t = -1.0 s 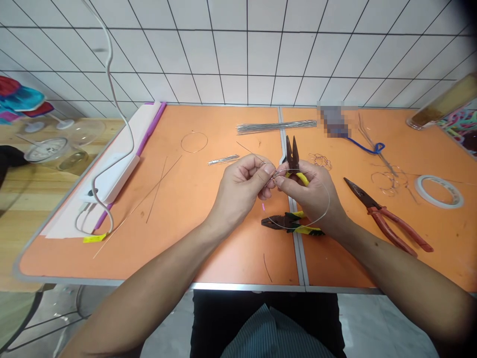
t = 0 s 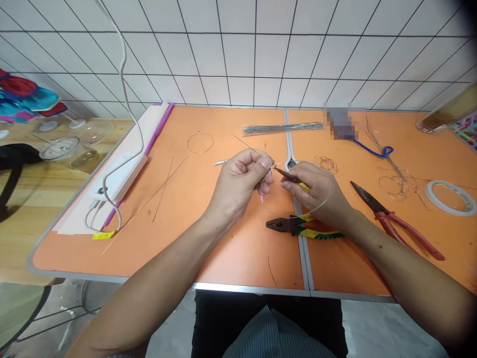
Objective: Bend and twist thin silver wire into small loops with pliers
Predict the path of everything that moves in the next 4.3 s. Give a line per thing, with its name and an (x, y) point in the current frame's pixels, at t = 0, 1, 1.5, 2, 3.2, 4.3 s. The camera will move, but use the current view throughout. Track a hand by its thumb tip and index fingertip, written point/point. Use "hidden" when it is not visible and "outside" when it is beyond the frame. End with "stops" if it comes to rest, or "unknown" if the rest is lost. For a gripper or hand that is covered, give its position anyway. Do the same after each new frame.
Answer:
thin silver wire with pink tip: (276, 173) (280, 184) stops
left hand: (283, 155)/(269, 168) (295, 169)/(275, 181) (297, 170)/(275, 182) (297, 170)/(275, 182) (292, 172)/(281, 179) (291, 170)/(276, 180)
right hand: (283, 182)/(286, 186) (285, 185)/(287, 188) (283, 185)/(290, 191) (282, 189)/(288, 189) (286, 178)/(290, 183) (294, 172)/(299, 179)

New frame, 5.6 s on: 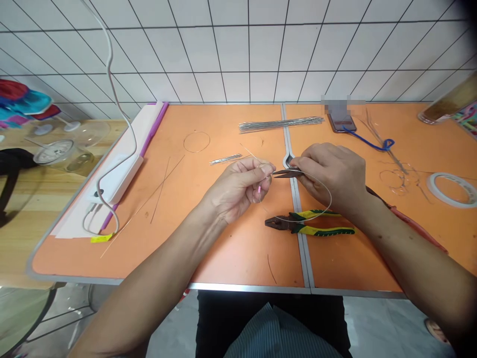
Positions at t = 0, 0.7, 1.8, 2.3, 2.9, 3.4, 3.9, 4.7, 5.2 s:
left hand: (285, 166)/(267, 176) (287, 166)/(270, 176) (288, 168)/(270, 179) (291, 169)/(268, 182) (284, 164)/(270, 177) (282, 166)/(268, 176) (278, 166)/(263, 176) (275, 161)/(264, 173) (274, 155)/(265, 165)
right hand: (293, 164)/(296, 169) (289, 169)/(292, 173) (292, 164)/(292, 171) (289, 166)/(291, 173) (290, 164)/(292, 169) (295, 162)/(293, 167) (300, 161)/(294, 164) (299, 160)/(292, 164) (287, 174)/(285, 179)

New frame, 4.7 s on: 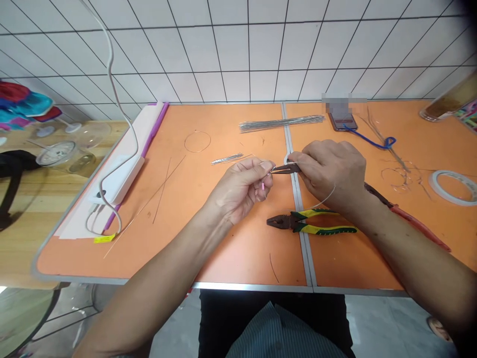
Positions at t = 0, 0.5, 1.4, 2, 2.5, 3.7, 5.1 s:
yellow-handled needle-nose pliers: (297, 168) (298, 177) (295, 180) (294, 181) (296, 178) (311, 166) (319, 176)
thin silver wire with pink tip: (273, 174) (272, 177) (274, 175) (272, 178) (272, 175) (286, 175) (284, 175)
left hand: (277, 161)/(266, 172) (275, 154)/(267, 164) (276, 156)/(271, 167) (279, 155)/(270, 169) (279, 164)/(272, 162) (287, 186)/(285, 192) (283, 179)/(281, 178)
right hand: (301, 159)/(293, 163) (289, 173)/(286, 178) (288, 178)/(287, 183) (285, 180)/(293, 190) (285, 176)/(294, 187) (289, 171)/(285, 167) (299, 171)/(301, 178)

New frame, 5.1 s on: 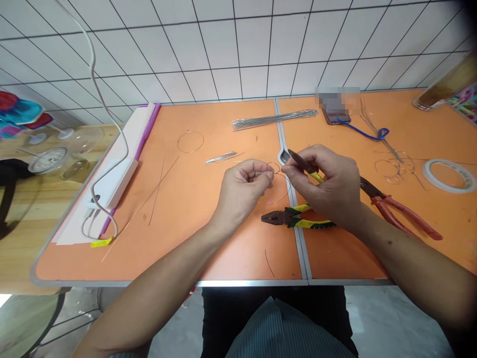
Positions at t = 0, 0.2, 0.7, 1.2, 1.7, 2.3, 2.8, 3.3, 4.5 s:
yellow-handled needle-nose pliers: (309, 170) (309, 170) (306, 161) (293, 167) (292, 168) (291, 167) (291, 167) (291, 166) (302, 155)
thin silver wire with pink tip: (275, 171) (275, 171) (266, 162) (265, 159) (264, 159) (263, 158) (263, 159) (262, 156) (277, 171)
left hand: (275, 175)/(273, 174) (275, 173)/(272, 174) (266, 160)/(263, 163) (264, 160)/(262, 162) (265, 159)/(262, 161) (266, 159)/(262, 163) (265, 163)/(261, 167) (262, 156)/(258, 162) (281, 165)/(273, 181)
right hand: (289, 167)/(291, 173) (289, 166)/(290, 172) (291, 159)/(288, 161) (284, 163)/(284, 167) (282, 164)/(284, 167) (278, 164)/(282, 167) (277, 163)/(283, 167) (278, 162)/(280, 164) (281, 163)/(288, 170)

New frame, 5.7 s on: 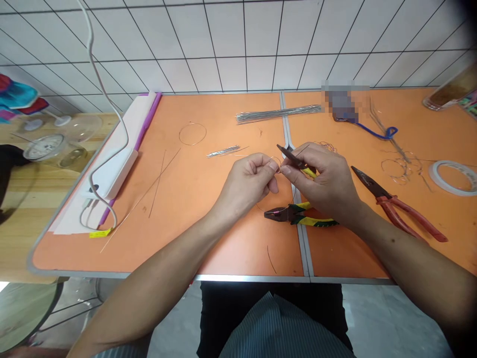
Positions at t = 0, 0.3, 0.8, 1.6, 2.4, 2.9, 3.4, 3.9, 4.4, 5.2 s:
yellow-handled needle-nose pliers: (301, 166) (308, 164) (307, 166) (304, 169) (294, 190) (311, 177) (289, 193) (315, 164) (315, 162) (316, 154)
thin silver wire with pink tip: (278, 167) (279, 163) (279, 165) (277, 166) (278, 167) (277, 162) (270, 158) (268, 152) (278, 165) (271, 156)
left hand: (286, 158)/(276, 175) (280, 163)/(275, 169) (281, 166)/(278, 172) (278, 168)/(274, 173) (280, 162)/(277, 173) (279, 161)/(274, 171) (272, 151)/(268, 160) (269, 150)/(266, 159) (276, 163)/(277, 170) (275, 151)/(270, 157)
right hand: (282, 165)/(286, 174) (286, 160)/(286, 170) (286, 162)/(285, 170) (285, 165)/(285, 172) (285, 172)/(284, 176) (293, 169)/(289, 172) (286, 176)/(278, 177) (294, 159)/(283, 157) (290, 160)/(287, 162) (302, 152)/(292, 153)

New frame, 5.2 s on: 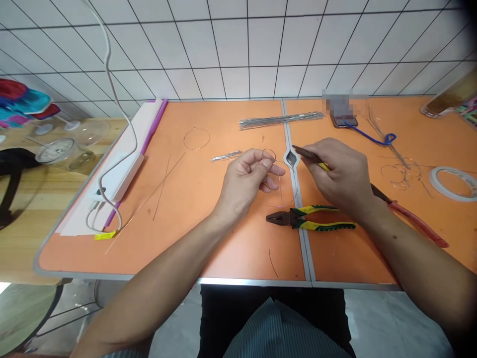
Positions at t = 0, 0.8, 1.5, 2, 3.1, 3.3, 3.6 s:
yellow-handled needle-nose pliers: (317, 160) (307, 164) (314, 160) (309, 164) (307, 164) (305, 165) (304, 168)
left hand: (276, 157)/(272, 163) (281, 163)/(280, 167) (281, 160)/(278, 167) (283, 161)/(280, 169) (286, 167)/(282, 172) (286, 168)/(282, 170) (285, 168)/(286, 168)
right hand: (303, 158)/(293, 158) (288, 168)/(288, 172) (296, 160)/(293, 166) (309, 155)/(300, 158) (312, 152)/(303, 158) (310, 153)/(302, 160) (310, 157)/(299, 161)

